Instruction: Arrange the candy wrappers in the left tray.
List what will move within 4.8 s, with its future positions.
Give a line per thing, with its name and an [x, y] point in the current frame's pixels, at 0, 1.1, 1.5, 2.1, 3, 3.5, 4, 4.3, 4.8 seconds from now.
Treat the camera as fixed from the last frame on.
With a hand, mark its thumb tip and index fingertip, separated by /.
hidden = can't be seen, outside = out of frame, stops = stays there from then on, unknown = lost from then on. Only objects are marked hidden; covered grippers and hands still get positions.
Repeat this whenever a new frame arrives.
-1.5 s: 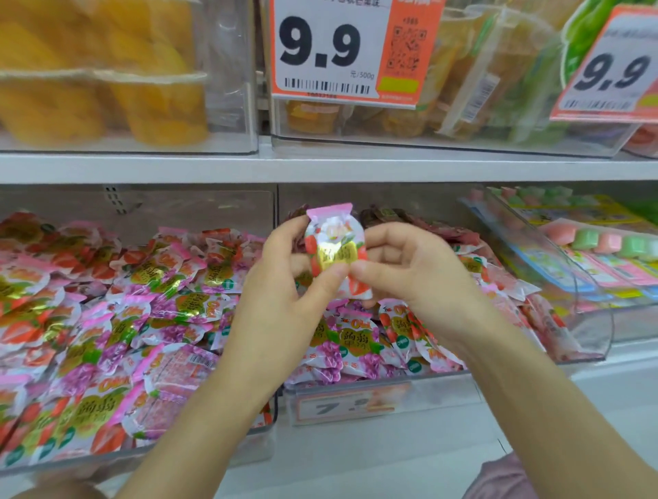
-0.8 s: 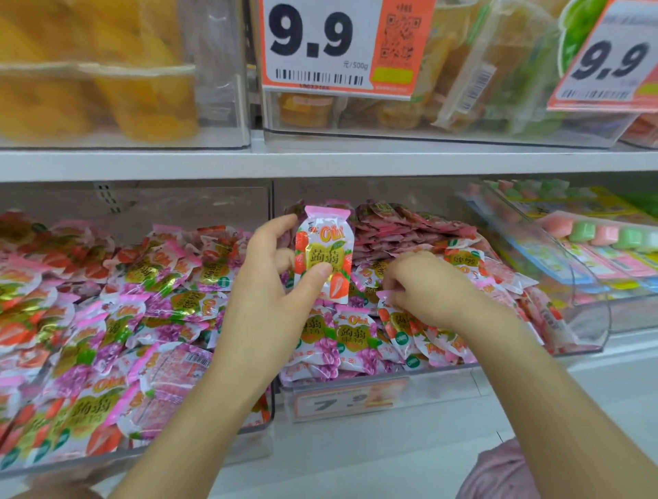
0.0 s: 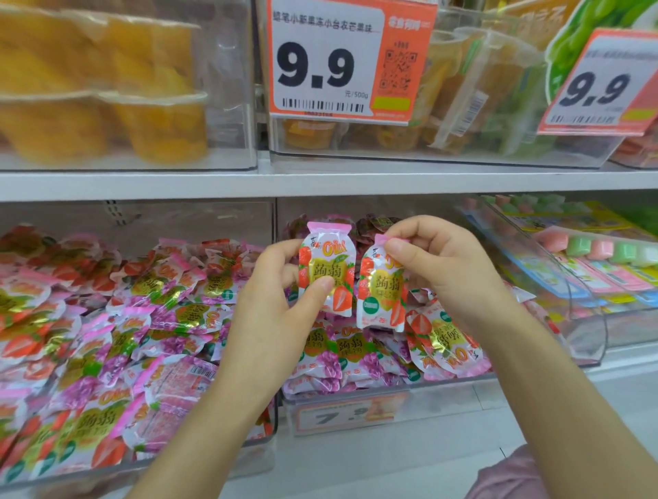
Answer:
strawberry jelly packet: [328, 268] [75, 327] outside outside hidden hidden hidden hidden hidden
strawberry jelly packet: [381, 285] [113, 320] outside outside hidden hidden hidden hidden hidden
pair of purple grape jelly packets: hidden hidden hidden hidden [67, 352] [75, 347] [63, 349] [93, 313] [267, 289]
left hand: [333, 278]/[321, 243] [2, 323]/outside outside outside [2, 312]/[29, 289] outside/[8, 265] outside/[13, 261] [121, 318]/[129, 295] [264, 290]/[260, 275]
right hand: [383, 242]/[384, 243] [77, 303]/[104, 301] outside outside [163, 312]/[140, 308] [73, 365]/[138, 309] [74, 336]/[97, 293] [124, 297]/[145, 257] [303, 270]/[299, 262]

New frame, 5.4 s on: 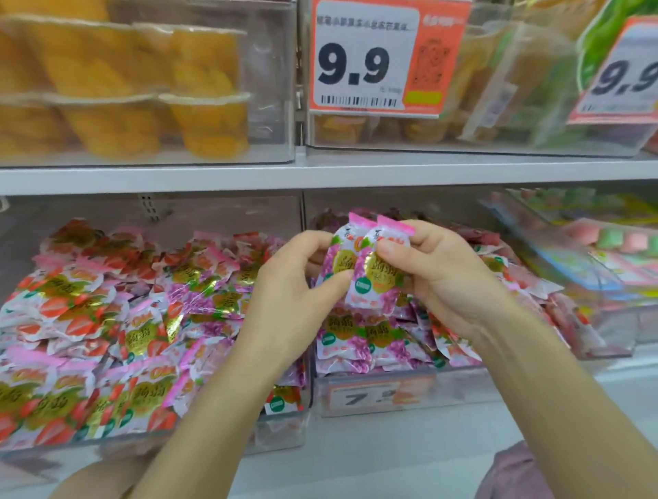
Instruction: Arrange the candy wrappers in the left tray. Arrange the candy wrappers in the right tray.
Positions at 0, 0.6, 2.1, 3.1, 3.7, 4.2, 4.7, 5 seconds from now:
pair of purple grape jelly packets: [366, 264] [385, 282] [373, 284] [301, 286] hidden hidden hidden hidden
pair of purple grape jelly packets: hidden hidden hidden [189, 285] [247, 301] [376, 267] [396, 273] [369, 282]
left hand: [354, 266]/[355, 241] [341, 268]/[355, 247] [317, 264]/[334, 244] [78, 276]/[93, 253] [270, 312]/[262, 273] [377, 283]/[362, 218] [336, 268]/[353, 239] [335, 268]/[352, 240]
right hand: [380, 249]/[370, 242] [378, 259]/[407, 268] [382, 293]/[377, 274] [192, 264]/[219, 265] [244, 267]/[259, 252] [390, 238]/[390, 245] [386, 248]/[393, 241] [408, 252]/[400, 237]

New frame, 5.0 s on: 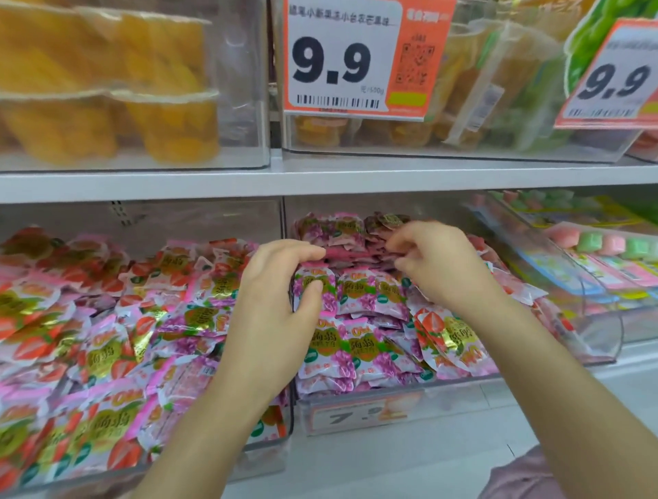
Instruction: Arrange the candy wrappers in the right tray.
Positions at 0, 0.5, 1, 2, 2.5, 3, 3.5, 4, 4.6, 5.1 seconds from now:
pair of purple grape jelly packets: hidden hidden hidden [185, 305] [154, 289] [264, 283] [328, 262] [396, 266] [388, 286] [387, 288]
left hand: [317, 279]/[334, 250] [291, 272]/[308, 244] [103, 282]/[116, 243] [86, 287]/[95, 253] [118, 252]/[182, 273] [233, 281]/[235, 237] [291, 264]/[294, 229] [314, 275]/[333, 237] [298, 269]/[317, 238] [236, 259]/[245, 226]
right hand: [393, 258]/[385, 242] [361, 275]/[350, 266] [177, 308]/[180, 269] [199, 313]/[200, 311] [166, 300]/[110, 275] [266, 283]/[261, 230] [345, 251]/[328, 241] [395, 239]/[412, 239] [389, 265]/[396, 245] [345, 276]/[343, 293]

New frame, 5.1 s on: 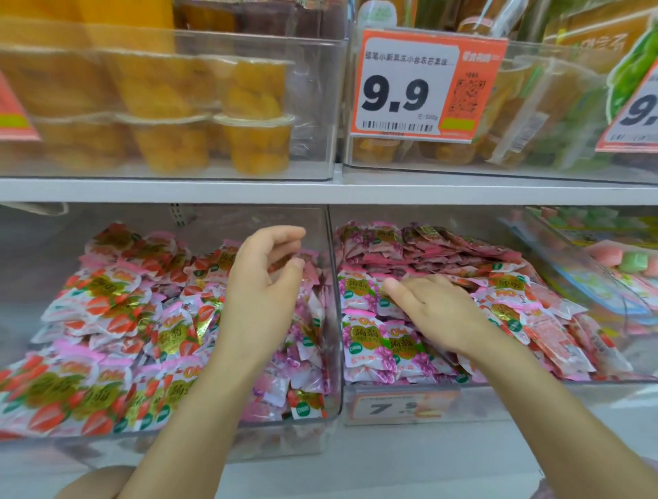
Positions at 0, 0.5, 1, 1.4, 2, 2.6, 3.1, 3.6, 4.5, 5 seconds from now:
pair of purple grape jelly packets: hidden hidden hidden hidden [210, 296] [243, 340] [302, 268] [400, 283] [465, 279] [512, 270]
left hand: [294, 258]/[307, 229] [165, 276]/[174, 242] [145, 274]/[152, 239] [150, 270]/[153, 238] [147, 270]/[150, 239] [170, 268]/[175, 239] [268, 262]/[279, 273] [379, 265]/[379, 256] [476, 293]/[463, 259] [480, 258]/[454, 240]
right hand: [385, 279]/[380, 297] [240, 297]/[239, 282] [198, 329]/[233, 296] [236, 276]/[231, 274] [198, 292]/[223, 301] [233, 322]/[259, 320] [324, 242]/[335, 257] [416, 267]/[413, 274] [481, 265]/[485, 247] [530, 259]/[547, 267]

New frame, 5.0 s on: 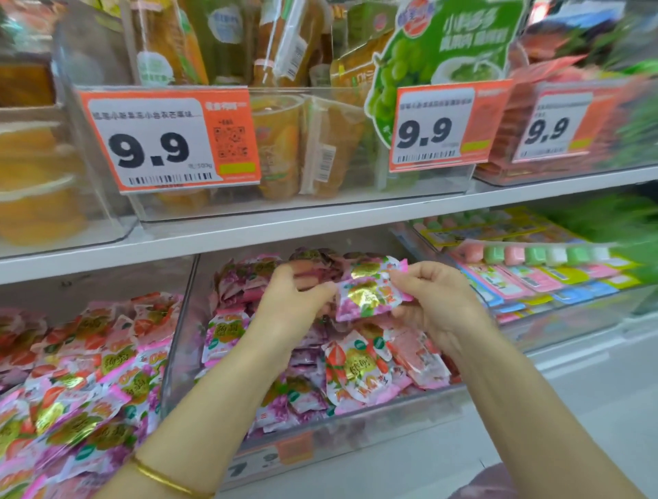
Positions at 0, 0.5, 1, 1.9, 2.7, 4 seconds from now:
pair of purple grape jelly packets: hidden hidden [81, 410] [100, 415] [59, 371] [264, 318]
left hand: [336, 283]/[318, 266] [306, 293]/[298, 268] [76, 342]/[77, 311] outside [28, 370]/[35, 349] [190, 319]/[193, 291]
right hand: [386, 275]/[397, 282] [377, 284]/[378, 270] [146, 342]/[132, 322] [97, 434]/[116, 371] [51, 365]/[63, 358] [240, 282]/[249, 278]

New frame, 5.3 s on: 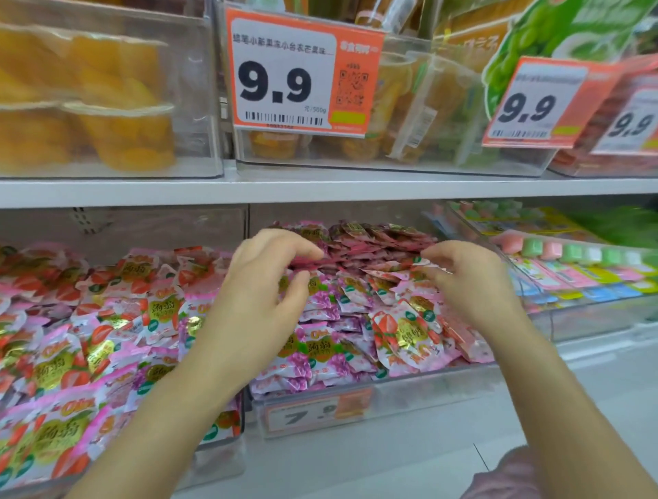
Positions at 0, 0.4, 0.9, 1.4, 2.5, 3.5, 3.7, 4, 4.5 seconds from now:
strawberry jelly packet: hidden [426, 282] [426, 282] [426, 282] [361, 257] outside outside outside [2, 381]
strawberry jelly packet: hidden hidden hidden hidden [410, 285] [52, 297] [92, 310] [50, 343] [84, 347]
left hand: [303, 271]/[328, 256] [326, 263]/[349, 256] [323, 262]/[343, 254] [324, 263]/[345, 255] [332, 247]/[337, 249] [12, 295]/[18, 283] [13, 307]/[16, 303] outside outside/[21, 348]
right hand: [426, 267]/[419, 250] [397, 288]/[413, 244] [403, 294]/[427, 267] [407, 314]/[417, 253] [391, 274]/[378, 250] [58, 266]/[61, 276] [81, 297]/[88, 295] [21, 382]/[44, 352] [84, 365]/[79, 312]

